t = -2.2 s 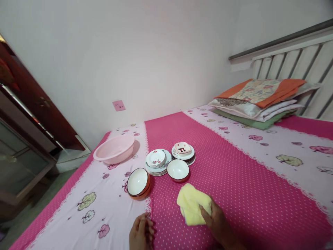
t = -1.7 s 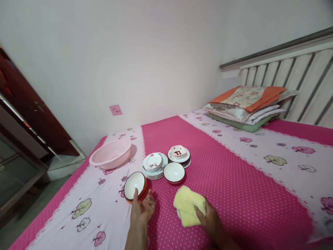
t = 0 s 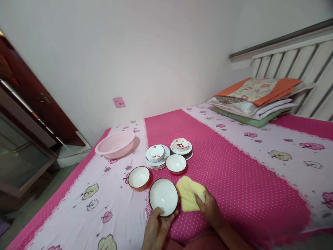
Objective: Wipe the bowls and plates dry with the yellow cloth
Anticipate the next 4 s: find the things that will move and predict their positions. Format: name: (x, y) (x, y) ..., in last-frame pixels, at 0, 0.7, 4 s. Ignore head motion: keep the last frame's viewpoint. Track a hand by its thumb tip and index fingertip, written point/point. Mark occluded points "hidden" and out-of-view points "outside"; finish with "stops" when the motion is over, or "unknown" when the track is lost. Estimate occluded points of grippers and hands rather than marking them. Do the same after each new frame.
yellow cloth: (190, 193) (192, 194) (177, 202)
left hand: (167, 211)/(161, 197) (159, 199)/(159, 192) unknown
right hand: (196, 194)/(196, 187) (196, 192)/(198, 190) (175, 207)/(169, 207)

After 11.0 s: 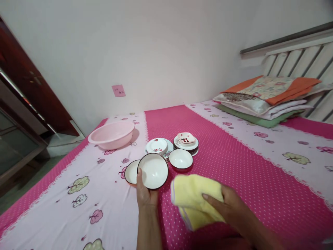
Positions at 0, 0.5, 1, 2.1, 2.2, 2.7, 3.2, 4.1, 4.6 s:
yellow cloth: (197, 199) (192, 150) (172, 162) (174, 167) (175, 166) (174, 169) (176, 163) (169, 174) (172, 164)
orange bowl with white inside: (153, 171) (157, 173) (168, 181) (168, 179) (167, 178) (160, 171) (167, 175) (159, 168) (163, 176)
left hand: (141, 167)/(144, 164) (141, 164)/(149, 160) (163, 164)/(165, 163) (170, 170)/(165, 166) (167, 169)/(163, 165) (149, 168)/(148, 163) (169, 171)/(164, 160) (157, 168)/(146, 157) (164, 174)/(161, 160)
right hand: (205, 196)/(202, 190) (198, 154)/(200, 150) (177, 171)/(172, 156) (172, 174)/(165, 158) (173, 174)/(166, 156) (168, 172)/(168, 154) (171, 169)/(170, 153) (163, 167)/(163, 158) (167, 172)/(167, 151)

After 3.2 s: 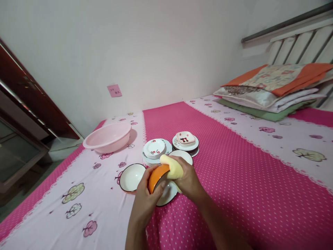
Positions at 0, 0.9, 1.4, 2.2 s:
yellow cloth: (173, 168) (166, 181) (168, 170) hidden
orange bowl with white inside: (162, 184) (153, 176) (158, 185) (161, 171)
left hand: (164, 180)/(159, 166) (150, 177)/(138, 165) (158, 183)/(156, 166) (162, 174)/(149, 161)
right hand: (167, 175)/(166, 157) (158, 175)/(159, 163) (163, 179)/(161, 156) unknown

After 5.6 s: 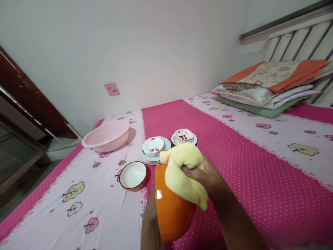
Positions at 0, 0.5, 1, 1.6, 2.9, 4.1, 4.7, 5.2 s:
yellow cloth: (184, 172) (185, 163) (194, 150) (163, 170) (185, 153) (178, 173) (176, 163) (175, 165)
orange bowl with white inside: hidden (151, 172) (163, 171) (161, 170) (164, 177) (156, 177) (165, 179) (155, 174)
right hand: (177, 170)/(171, 155) (182, 159)/(178, 151) (194, 146)/(191, 140) (174, 171)/(158, 156) (191, 159)/(183, 141) (166, 173)/(162, 162) (170, 170)/(168, 154) (164, 168)/(165, 157)

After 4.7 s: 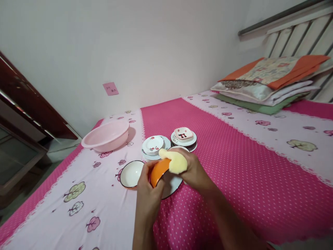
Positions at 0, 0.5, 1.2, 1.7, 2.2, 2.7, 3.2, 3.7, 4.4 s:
yellow cloth: (175, 161) (175, 163) (174, 159) (178, 155) (208, 141) (225, 138) (231, 136) (231, 136) (227, 136)
orange bowl with white inside: (165, 178) (154, 173) (166, 179) (155, 162) (147, 159) (160, 161) (169, 156) (175, 152) (176, 154)
left hand: (163, 176)/(159, 162) (147, 174)/(136, 162) (159, 181)/(155, 162) (154, 168)/(146, 159) (149, 169)/(144, 163) (159, 167)/(158, 169) unknown
right hand: (170, 168)/(167, 152) (164, 167)/(164, 156) (173, 168)/(167, 148) (166, 158)/(170, 147) (210, 133)/(210, 129) (238, 128)/(230, 123) (244, 127)/(236, 124) (246, 126)/(236, 124) (239, 126)/(230, 124)

